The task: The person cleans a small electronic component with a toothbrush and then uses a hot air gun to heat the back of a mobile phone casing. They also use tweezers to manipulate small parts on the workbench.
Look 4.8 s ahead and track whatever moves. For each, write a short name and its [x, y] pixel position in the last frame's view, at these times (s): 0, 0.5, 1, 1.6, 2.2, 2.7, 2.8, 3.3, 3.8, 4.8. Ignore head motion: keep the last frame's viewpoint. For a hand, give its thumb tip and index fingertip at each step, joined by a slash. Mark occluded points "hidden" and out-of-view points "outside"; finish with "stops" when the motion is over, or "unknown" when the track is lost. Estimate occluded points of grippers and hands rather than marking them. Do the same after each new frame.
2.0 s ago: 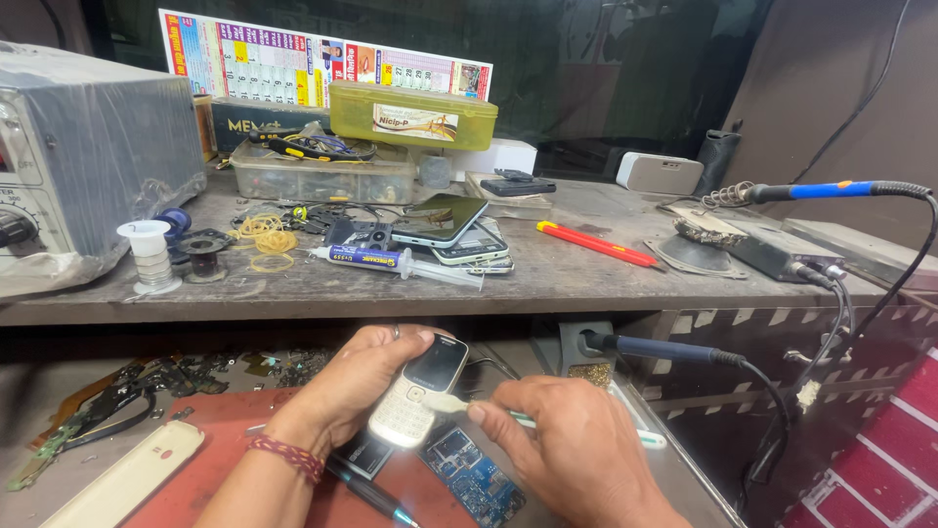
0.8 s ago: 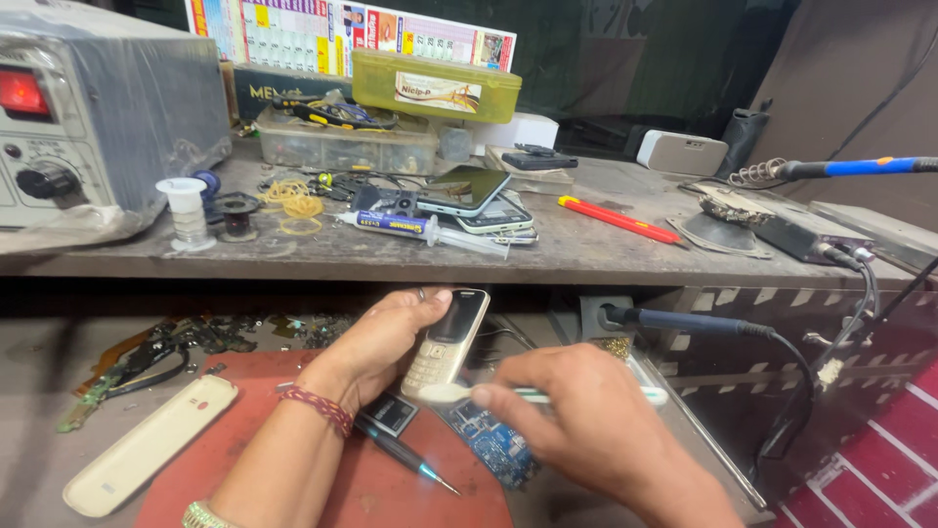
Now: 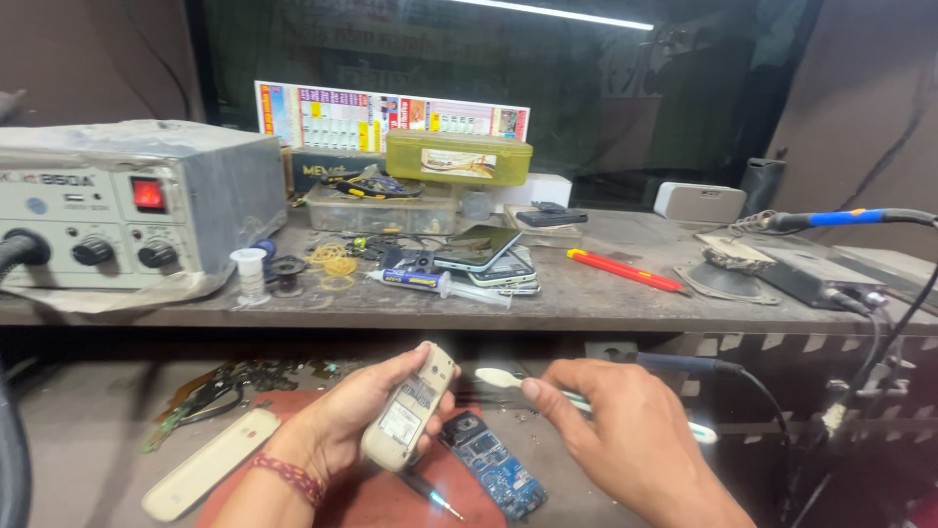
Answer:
cream keypad phone: [410, 406] [349, 466] [326, 473] [299, 508] [292, 513] [285, 520] stops
white and green toothbrush: [579, 400] [453, 453] [487, 440] [477, 448] [484, 430] [515, 420] [518, 415] [496, 423] [426, 476] [459, 500]
black phone battery: [403, 446] [403, 446] [403, 446] [403, 446] [401, 443] [410, 420] [404, 397] [348, 385] [351, 383] [378, 417]
black tweezers: hidden hidden [421, 432] [421, 432] [421, 432] [421, 432] [421, 432] [421, 432] [421, 432] [410, 373]
left hand: [422, 348]/[451, 377] [374, 362]/[424, 388] [351, 364]/[400, 387] [320, 420]/[319, 412] [418, 458]/[373, 423] [422, 438]/[392, 399] [419, 404]/[389, 366] [372, 393]/[381, 363] [371, 396]/[360, 386] [399, 421]/[401, 409]
right hand: [525, 388]/[544, 386] [406, 441]/[408, 422] [444, 430]/[452, 415] [438, 439]/[455, 421] [465, 431]/[467, 403] [491, 417]/[495, 397] [495, 411]/[499, 392] [478, 424]/[477, 402] [441, 486]/[440, 456] [444, 359]/[447, 343]

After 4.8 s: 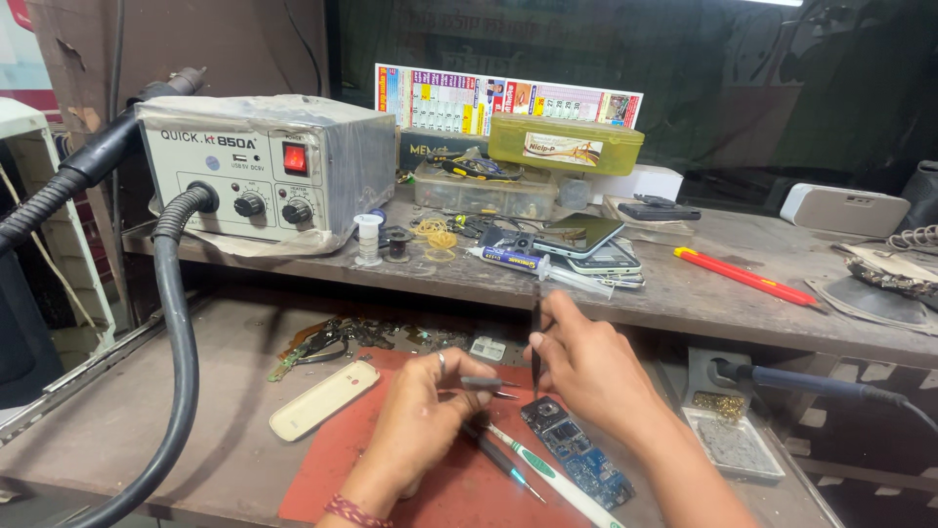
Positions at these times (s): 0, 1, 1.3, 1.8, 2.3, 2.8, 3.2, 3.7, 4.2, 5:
black phone battery: [478, 383] [476, 372] [476, 372] [482, 371] [495, 372] [494, 376] [499, 379] [496, 382] stops
black tweezers: [536, 334] [577, 324] [560, 325] [563, 319] [611, 307] [613, 333] [627, 335] [579, 332] [556, 340] [546, 338]
left hand: [492, 392]/[494, 381] [477, 384]/[474, 375] [474, 380]/[472, 378] [479, 376]/[488, 362] [495, 372]/[494, 361] [491, 379]/[495, 371] [491, 387]/[500, 374] stops
right hand: [541, 339]/[544, 325] [547, 359]/[544, 328] [534, 355]/[530, 338] [526, 343]/[528, 326] [560, 334]/[556, 321] [558, 348]/[559, 331] [551, 350]/[551, 334] [520, 362]/[522, 349] [514, 365]/[516, 350] [506, 363]/[512, 350]

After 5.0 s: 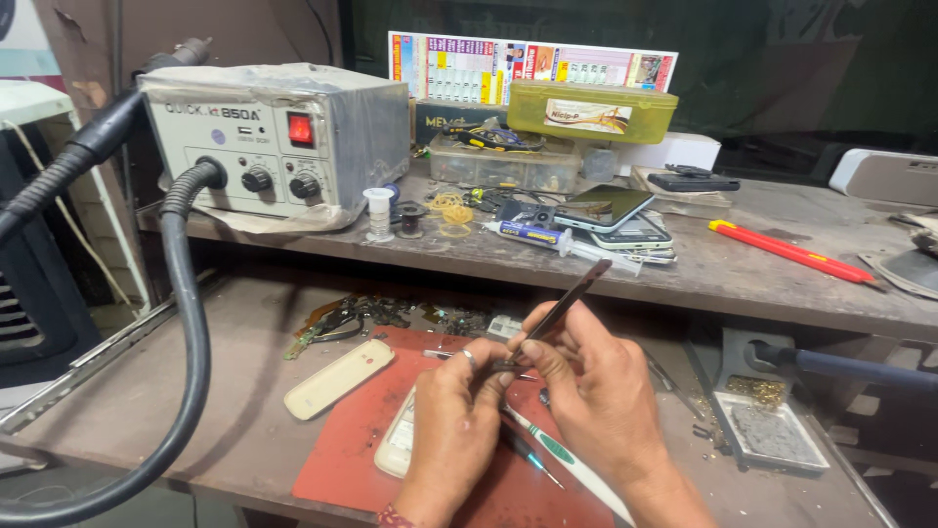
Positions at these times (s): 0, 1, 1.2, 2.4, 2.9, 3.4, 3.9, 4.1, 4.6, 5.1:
black tweezers: [561, 308] [562, 306] [563, 305] [563, 308] [559, 308] [554, 305] [542, 306] [560, 300] [565, 301] [557, 302]
right hand: [521, 342]/[527, 328] [526, 341]/[531, 327] [527, 338]/[531, 324] [526, 341]/[532, 327] [527, 342]/[531, 328] [528, 346]/[529, 329] [526, 345]/[527, 329] [540, 321]/[544, 305] [529, 336]/[534, 319] [526, 338]/[531, 324]

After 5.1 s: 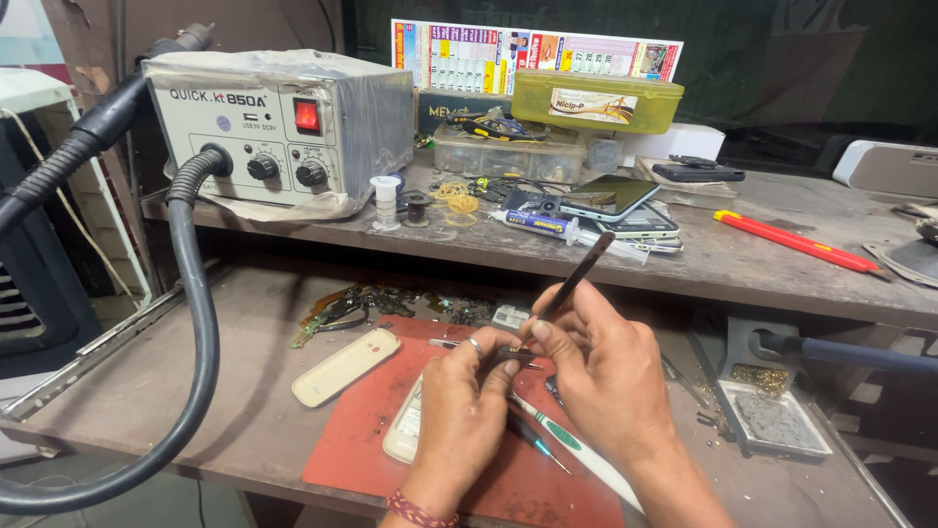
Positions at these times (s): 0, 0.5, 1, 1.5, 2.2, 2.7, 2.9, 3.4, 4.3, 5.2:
white and green toothbrush: [576, 446] [576, 446] [576, 446] [576, 446] [576, 446] [576, 446] [576, 446] [576, 446] [576, 446] [580, 366]
black tweezers: [567, 287] [559, 283] [566, 290] [567, 290] [572, 286] [568, 287] [567, 290] [566, 295] [569, 353] [539, 349]
right hand: [537, 323]/[541, 309] [537, 326]/[538, 311] [532, 326]/[541, 308] [533, 329]/[540, 315] [535, 327]/[543, 313] [535, 329]/[542, 317] [534, 328]/[538, 316] [537, 330]/[537, 317] [598, 372]/[592, 354] [571, 379]/[581, 360]

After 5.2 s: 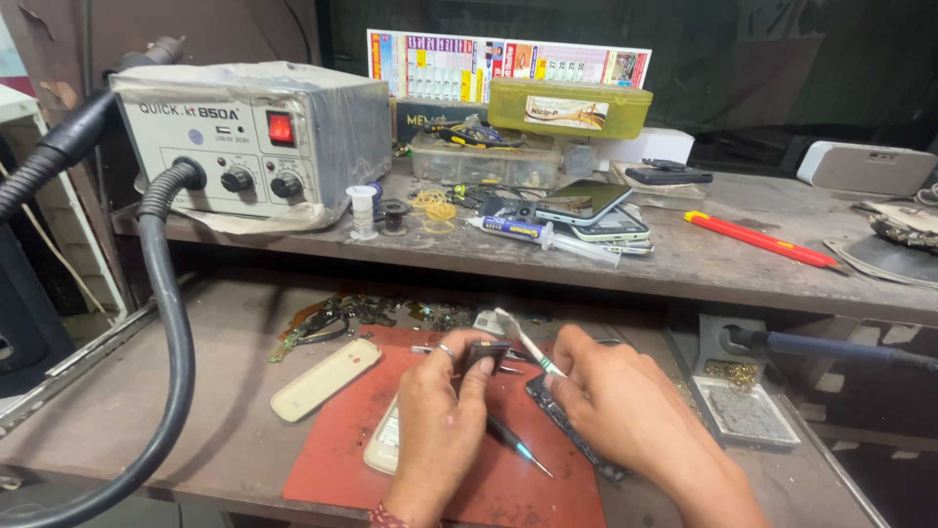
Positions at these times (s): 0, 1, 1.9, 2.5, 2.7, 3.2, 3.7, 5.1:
white and green toothbrush: [554, 370] [567, 372] [571, 368] [572, 353] [569, 350] [564, 367] [580, 364] [581, 448]
black phone battery: [485, 355] [474, 350] [478, 352] [478, 345] [481, 348] [483, 350] [483, 352] [516, 347]
left hand: [486, 358]/[493, 342] [481, 350]/[470, 330] [483, 351]/[482, 334] [481, 348]/[482, 332] [464, 349]/[461, 304] [463, 349]/[469, 309] [460, 354]/[470, 311] [512, 352]/[516, 338]
right hand: [551, 382]/[560, 363] [537, 365]/[534, 334] [542, 358]/[541, 333] [545, 343]/[553, 325] [546, 342]/[544, 319] [539, 372]/[534, 344] [555, 364]/[552, 346] [680, 370]/[693, 369]

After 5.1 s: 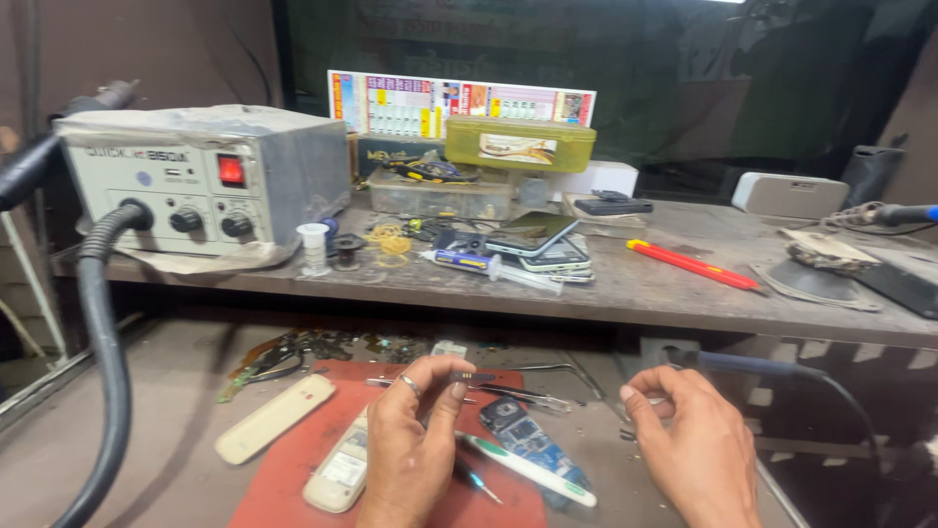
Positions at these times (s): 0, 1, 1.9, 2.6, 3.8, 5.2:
black phone battery: [466, 378] [540, 372] [544, 380] [545, 381] [543, 386] [539, 393]
grey-blue soldering iron: [736, 365] [770, 359] [746, 380] [726, 391] [722, 331] [715, 337]
left hand: [463, 383]/[467, 368] [537, 377]/[536, 367] [537, 383]/[537, 372] [537, 387]/[538, 374] [531, 391]/[536, 374] [535, 398]/[537, 375]
right hand: [625, 392]/[637, 391] [732, 351]/[740, 341] [714, 375]/[730, 372] [686, 390]/[703, 379] [674, 335]/[667, 325] [662, 338]/[656, 335]

